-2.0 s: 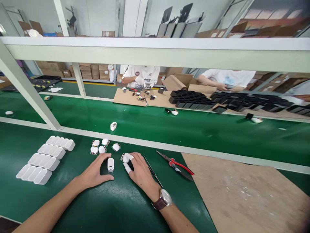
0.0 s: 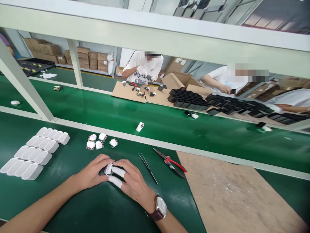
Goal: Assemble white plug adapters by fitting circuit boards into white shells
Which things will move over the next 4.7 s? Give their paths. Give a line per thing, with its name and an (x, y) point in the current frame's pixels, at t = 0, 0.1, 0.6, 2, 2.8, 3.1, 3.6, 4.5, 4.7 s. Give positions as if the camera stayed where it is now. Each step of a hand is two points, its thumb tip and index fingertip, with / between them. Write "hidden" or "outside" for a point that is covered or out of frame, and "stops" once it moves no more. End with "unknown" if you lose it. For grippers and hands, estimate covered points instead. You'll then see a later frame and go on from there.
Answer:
white adapter shell: (109, 170) (110, 170) (111, 166) (108, 158) (121, 166) (121, 167) (112, 132) (102, 120) (102, 120)
circuit board with white cap: (113, 142) (113, 142) (113, 142) (113, 142) (113, 142) (113, 142) (113, 142) (114, 142) (119, 151)
circuit board with white cap: (15, 102) (15, 102) (15, 102) (15, 102) (15, 102) (15, 102) (15, 102) (86, 124) (91, 126)
left hand: (111, 175)/(116, 163) (112, 176)/(116, 165) (107, 171)/(112, 169) (105, 153)/(106, 153) (119, 166)/(122, 159) (119, 169)/(121, 160) (111, 134)/(108, 133) (83, 118)/(82, 115) (91, 128)/(95, 126)
right hand: (113, 176)/(111, 168) (112, 176)/(110, 169) (115, 172)/(110, 164) (118, 168)/(111, 158) (122, 169)/(123, 153) (122, 170)/(123, 154) (119, 165)/(126, 147) (113, 148)/(114, 143) (120, 153)/(116, 146)

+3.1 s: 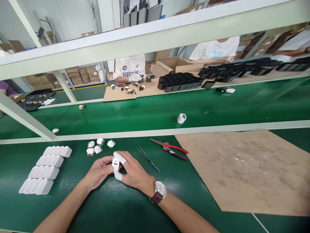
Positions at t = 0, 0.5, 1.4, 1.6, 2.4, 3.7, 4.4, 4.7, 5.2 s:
white adapter shell: (116, 164) (102, 136) (129, 126) stops
white adapter shell: (67, 151) (67, 151) (67, 151) (68, 151) (70, 150) (109, 165) (109, 166) (109, 166) (113, 168)
circuit board with white cap: (111, 144) (111, 144) (111, 144) (116, 151) (118, 153) (111, 164) (110, 165) (110, 164) (111, 168)
circuit board with white cap: (56, 130) (56, 130) (82, 135) (85, 135) (107, 152) stops
left hand: (114, 166)/(117, 158) (104, 138)/(102, 137) (81, 131)/(80, 128) (88, 137)/(92, 135) (71, 152)/(72, 153) (109, 169)/(110, 155) (110, 169)/(111, 155) (111, 171)/(111, 155) (113, 174)/(112, 157)
right hand: (118, 167)/(113, 152) (118, 164)/(118, 146) (112, 150)/(112, 145) (119, 153)/(113, 148) (119, 156)/(117, 151) (119, 170)/(113, 157) (119, 170)/(111, 157) (118, 171)/(112, 161) (113, 172)/(111, 167)

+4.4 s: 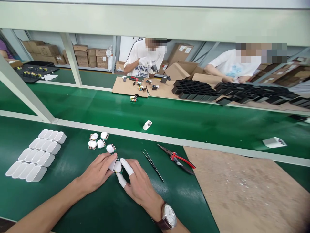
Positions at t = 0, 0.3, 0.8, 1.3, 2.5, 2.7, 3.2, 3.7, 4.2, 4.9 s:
white adapter shell: (113, 165) (113, 165) (116, 168) (115, 169) (111, 168) (111, 168) (111, 169) (114, 169) (126, 165) (124, 169)
metal tweezers: (153, 165) (153, 165) (153, 165) (141, 163) (128, 168) (129, 168) (128, 167) (130, 154) (138, 155) (138, 155)
left hand: (112, 168)/(118, 154) (114, 170)/(117, 154) (114, 173)/(116, 155) (114, 172)/(117, 172) (114, 171)/(115, 160) (114, 171)/(115, 160) (114, 171)/(116, 162) (114, 171)/(117, 162) (115, 171)/(123, 170) (118, 168)/(119, 164)
right hand: (123, 172)/(119, 157) (122, 173)/(120, 162) (117, 173)/(115, 167) (145, 163)/(139, 161) (132, 169)/(130, 174) (133, 169)/(131, 173) (132, 167)/(129, 172) (135, 155)/(129, 153) (133, 165)/(123, 155) (123, 169)/(118, 158)

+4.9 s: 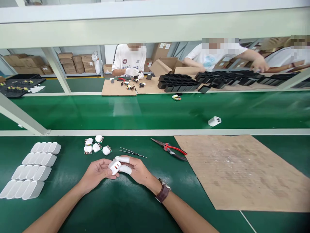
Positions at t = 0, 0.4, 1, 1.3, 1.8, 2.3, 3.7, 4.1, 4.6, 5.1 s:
white adapter shell: (115, 167) (114, 167) (114, 169) (114, 171) (90, 128) (117, 125) stops
white adapter shell: (56, 148) (56, 148) (56, 148) (56, 148) (56, 148) (56, 148) (69, 147) (104, 166) (107, 168) (106, 169)
circuit board with white cap: outside outside outside outside outside hidden (113, 177) (116, 174) (108, 168) (105, 168)
metal tweezers: (133, 153) (133, 153) (133, 153) (128, 150) (135, 142) (144, 149) stops
left hand: (115, 169)/(116, 165) (113, 167)/(117, 165) (112, 166)/(116, 166) (114, 172)/(115, 165) (93, 129)/(93, 121) (72, 123)/(69, 119) (71, 151)/(69, 155) (109, 175)/(106, 161) (107, 173)/(106, 154) (108, 173)/(108, 155)
right hand: (120, 169)/(114, 159) (120, 168)/(115, 160) (119, 168)/(114, 160) (132, 152)/(127, 149) (139, 148)/(134, 142) (126, 155)/(120, 150) (115, 170)/(112, 166) (118, 172)/(115, 159) (120, 171)/(114, 163) (119, 174)/(113, 171)

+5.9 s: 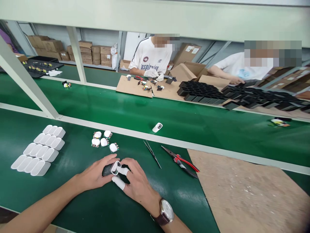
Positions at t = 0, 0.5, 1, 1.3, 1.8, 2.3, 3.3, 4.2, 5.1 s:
metal tweezers: (153, 154) (153, 154) (147, 143) (145, 148) (143, 148) (140, 154) (128, 175) (129, 174) (145, 165)
left hand: (112, 174)/(117, 154) (112, 173)/(116, 154) (112, 174)/(121, 171) (114, 172)/(120, 173) (114, 173)/(120, 168) (113, 174)/(119, 171) (117, 180)/(120, 156) (118, 180)/(121, 158) (114, 173)/(119, 167)
right hand: (116, 176)/(116, 169) (119, 173)/(112, 168) (144, 153)/(144, 144) (151, 154)/(146, 152) (145, 153)/(143, 147) (144, 155)/(139, 153) (139, 184)/(133, 188) (142, 184)/(133, 187) (128, 168)/(126, 164)

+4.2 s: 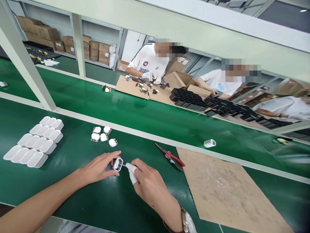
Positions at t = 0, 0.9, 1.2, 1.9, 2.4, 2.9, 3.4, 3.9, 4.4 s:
white adapter shell: (118, 164) (131, 162) (137, 158) (144, 157) (140, 150) (151, 131) (138, 112) stops
white adapter shell: (57, 137) (57, 137) (57, 137) (57, 137) (57, 137) (57, 137) (55, 136) (54, 134) (71, 141)
metal tweezers: (128, 167) (141, 159) (145, 157) stops
left hand: (117, 173)/(121, 153) (114, 166)/(119, 160) (115, 165)/(119, 165) (116, 165)/(122, 166) (109, 145)/(111, 144) (113, 127)/(110, 124) (92, 103)/(87, 99) (63, 135)/(56, 138) (117, 187)/(114, 189)
right hand: (140, 176)/(132, 178) (128, 161)/(126, 158) (122, 167)/(121, 161) (130, 158)/(123, 149) (126, 159)/(120, 152) (123, 160)/(122, 162) (123, 161)/(123, 165) (114, 150)/(117, 139) (116, 174)/(107, 169)

